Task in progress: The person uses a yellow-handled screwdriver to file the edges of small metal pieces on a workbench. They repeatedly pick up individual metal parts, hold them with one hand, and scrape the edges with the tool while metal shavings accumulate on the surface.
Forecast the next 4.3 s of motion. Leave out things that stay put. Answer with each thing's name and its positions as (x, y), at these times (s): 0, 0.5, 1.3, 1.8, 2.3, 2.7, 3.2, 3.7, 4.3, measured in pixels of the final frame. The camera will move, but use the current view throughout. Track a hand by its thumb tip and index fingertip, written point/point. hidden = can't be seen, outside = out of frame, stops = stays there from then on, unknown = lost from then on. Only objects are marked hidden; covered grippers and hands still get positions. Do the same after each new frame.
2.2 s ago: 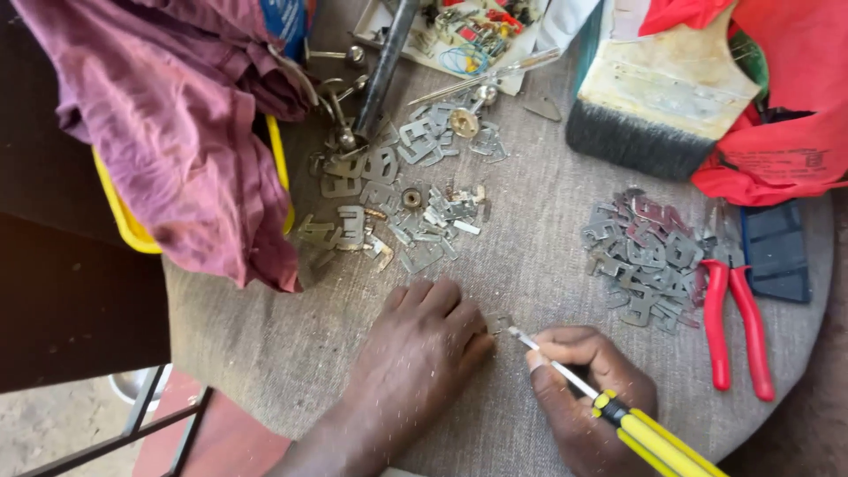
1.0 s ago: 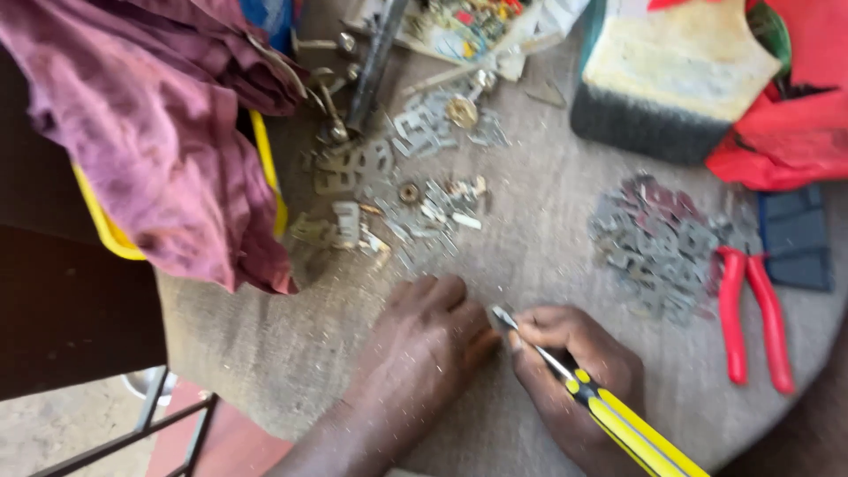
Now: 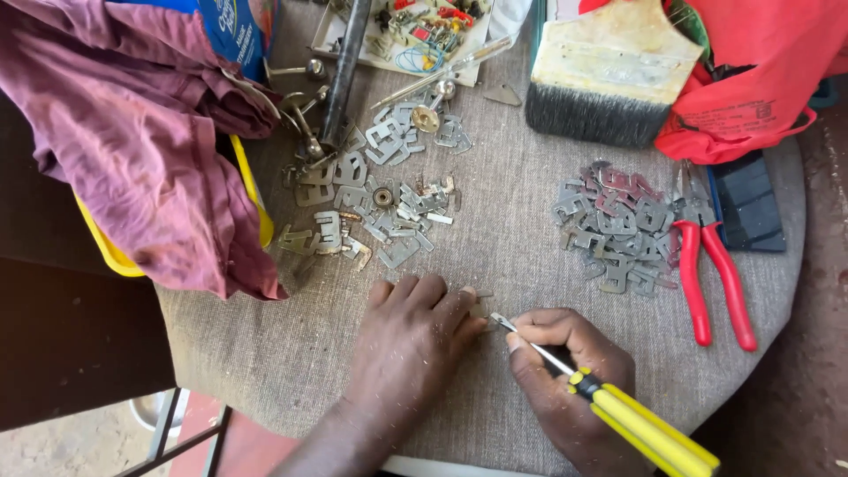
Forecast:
yellow-handled flathead screwdriver: (588, 386) (563, 373) (625, 378) (582, 390) (572, 383) (594, 391) (578, 378) (568, 362) (584, 393)
small flat metal piece: (480, 307) (476, 306) (485, 314) (493, 309) (494, 302) (494, 305) (497, 308) (495, 298) (499, 304)
left hand: (485, 317)/(469, 301) (486, 313)/(467, 300) (475, 306)/(480, 300) (474, 303)/(472, 304) (474, 308)/(465, 319) (473, 303)/(470, 309) (487, 309)/(486, 313) (483, 309)/(475, 316) (487, 308)/(483, 310)
right hand: (514, 341)/(519, 342) (503, 328)/(507, 326) (542, 333)/(553, 330) (518, 338)/(522, 338) (514, 330)/(518, 328) (531, 331)/(535, 332) (519, 325)/(524, 325) (517, 311)/(518, 309) (527, 341)/(532, 339)

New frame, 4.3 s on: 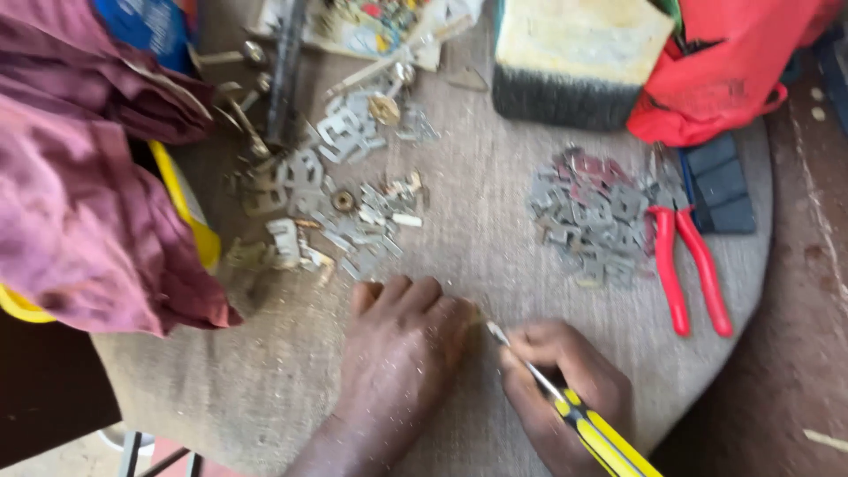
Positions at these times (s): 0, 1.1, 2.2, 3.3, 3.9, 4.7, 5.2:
yellow-handled flathead screwdriver: (571, 408) (608, 412) (647, 394) (603, 386) (577, 392) (584, 376) (584, 389)
small flat metal piece: (477, 314) (470, 316) (454, 316) (469, 314) (470, 312) stops
left hand: (465, 319)/(460, 321) (463, 332)/(453, 310) (463, 326)/(446, 308) (468, 316)/(450, 315) (466, 321)/(453, 336) stops
right hand: (509, 354)/(514, 352) (522, 361)/(534, 367) (557, 328)/(571, 325) (520, 342)/(524, 336) (505, 347)/(511, 344) (511, 334)/(508, 332) (510, 342)/(513, 346)

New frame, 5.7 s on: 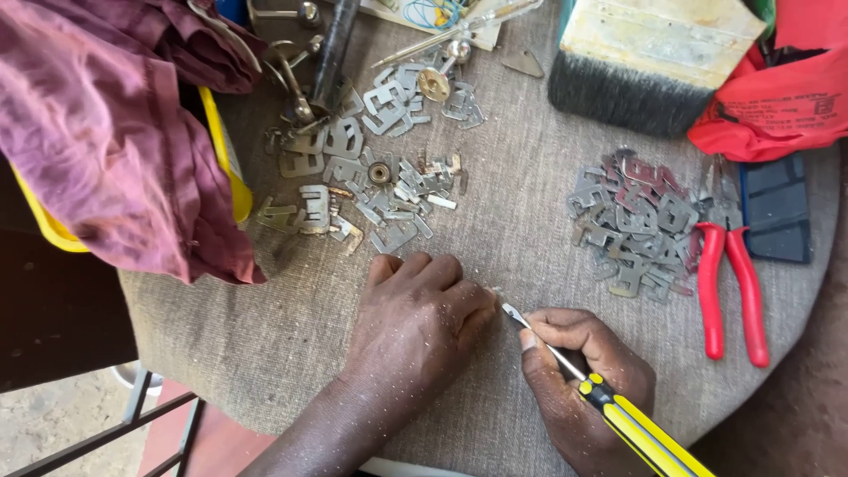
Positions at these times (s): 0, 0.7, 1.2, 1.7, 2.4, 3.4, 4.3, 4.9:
yellow-handled flathead screwdriver: (598, 392) (599, 376) (592, 370) (629, 366) (626, 357) (602, 345) (596, 335) (621, 382)
small flat metal piece: (493, 297) (494, 296) (488, 289) (483, 292) (475, 286) (478, 287) (476, 289) (484, 291)
left hand: (489, 304)/(476, 316) (488, 305)/(474, 317) (477, 298)/(471, 302) (467, 281)/(465, 279) (492, 300)/(445, 301) (486, 308)/(460, 291) stops
right hand: (528, 335)/(528, 335) (526, 324)/(528, 319) (521, 320)/(522, 313) (541, 330)/(548, 333) (537, 319)/(554, 318) (521, 311)/(522, 310) (516, 299)/(515, 290) (540, 333)/(548, 337)

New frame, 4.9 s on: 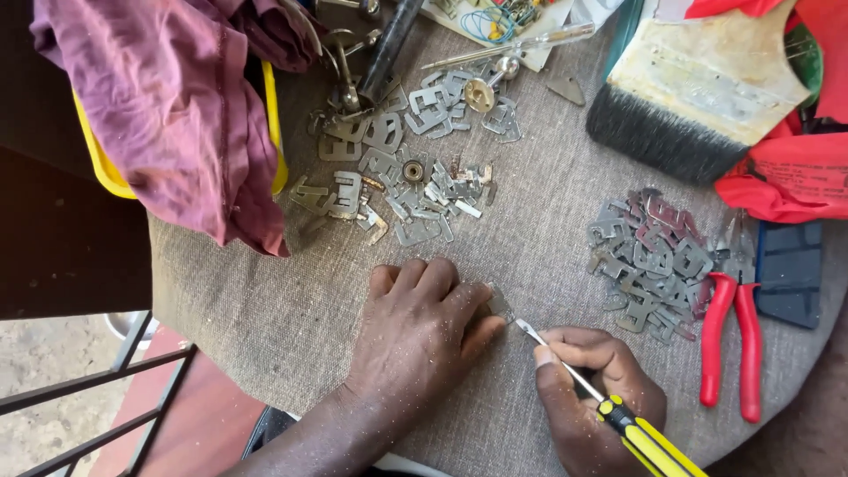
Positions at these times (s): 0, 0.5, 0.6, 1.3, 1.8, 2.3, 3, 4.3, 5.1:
yellow-handled flathead screwdriver: (617, 415) (614, 416) (624, 416) (610, 404) (611, 410) (611, 392) (633, 370) (600, 397) (594, 406)
small flat metal piece: (497, 305) (499, 308) (498, 307) (500, 308) (500, 309) (503, 307) (490, 279) (491, 320) (496, 321)
left hand: (503, 321)/(478, 305) (505, 324)/(481, 309) (504, 325)/(480, 306) (505, 325)/(482, 310) (505, 326)/(480, 309) (511, 326)/(483, 314) (496, 304)/(482, 310) (481, 334)/(457, 344) (492, 332)/(462, 345)
right hand: (545, 354)/(552, 359) (539, 358)/(544, 364) (545, 357)/(555, 362) (540, 346)/(543, 351) (537, 352)/(542, 356) (539, 341)/(540, 338) (552, 322)/(563, 321) (528, 345)/(527, 344) (524, 353)/(525, 348)

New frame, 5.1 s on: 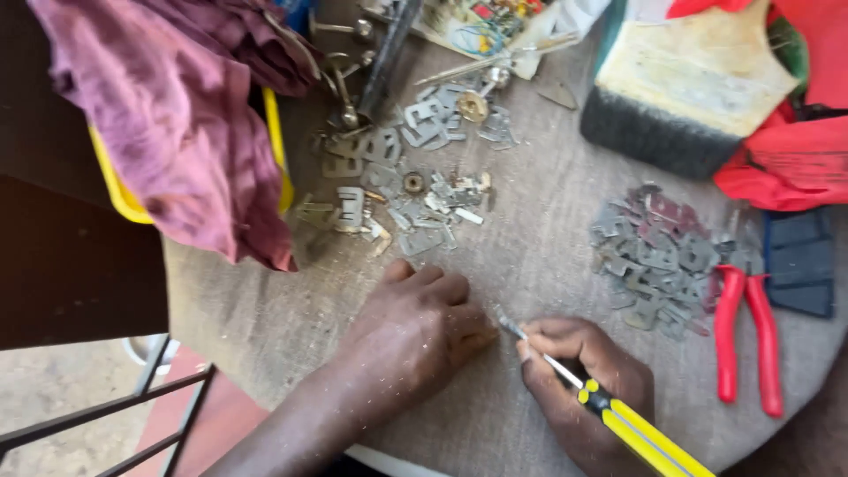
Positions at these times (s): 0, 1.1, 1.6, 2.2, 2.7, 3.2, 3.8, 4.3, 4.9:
yellow-handled flathead screwdriver: (598, 399) (584, 374) (592, 374) (596, 385) (601, 396) (601, 385) (600, 398) (599, 382) (597, 379)
right hand: (525, 350)/(525, 345) (517, 330)/(519, 326) (524, 333)/(525, 326) (525, 344)/(530, 334) (524, 345)/(526, 342) (527, 338)/(532, 335) (525, 347)/(528, 347) (524, 336)/(530, 333) (519, 336)/(521, 335)

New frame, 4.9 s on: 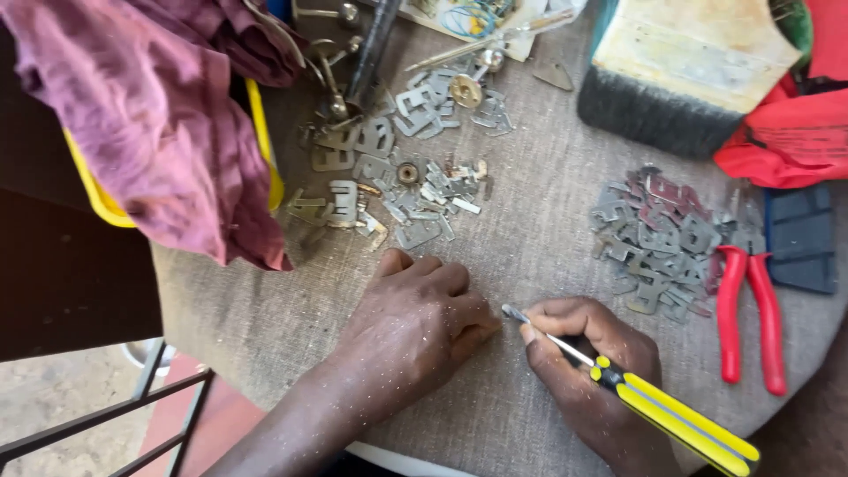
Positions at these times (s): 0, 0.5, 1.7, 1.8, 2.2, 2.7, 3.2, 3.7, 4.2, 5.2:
yellow-handled flathead screwdriver: (608, 374) (618, 391) (614, 390) (613, 388) (614, 385) (620, 384) (686, 407) (707, 415) (694, 411) (712, 415)
small flat metal piece: (498, 315) (496, 319) (499, 316) (501, 318) (502, 320) (499, 320) (506, 321) (515, 342) (516, 317) (518, 273)
left hand: (495, 323)/(476, 333) (489, 327)/(473, 334) (494, 325)/(472, 330) (498, 321)/(474, 329) (497, 327)/(477, 333) (496, 327)/(479, 331) (504, 334)/(481, 330) (535, 385)/(508, 360) (557, 438)/(538, 322) (511, 315)/(528, 301)
right hand: (528, 332)/(530, 331) (533, 340)/(542, 342) (534, 339)/(544, 342) (533, 338)/(543, 341) (533, 337)/(544, 340) (536, 341)/(547, 343) (598, 325)/(619, 332) (624, 327)/(642, 333) (616, 328)/(630, 324) (638, 329)/(649, 340)

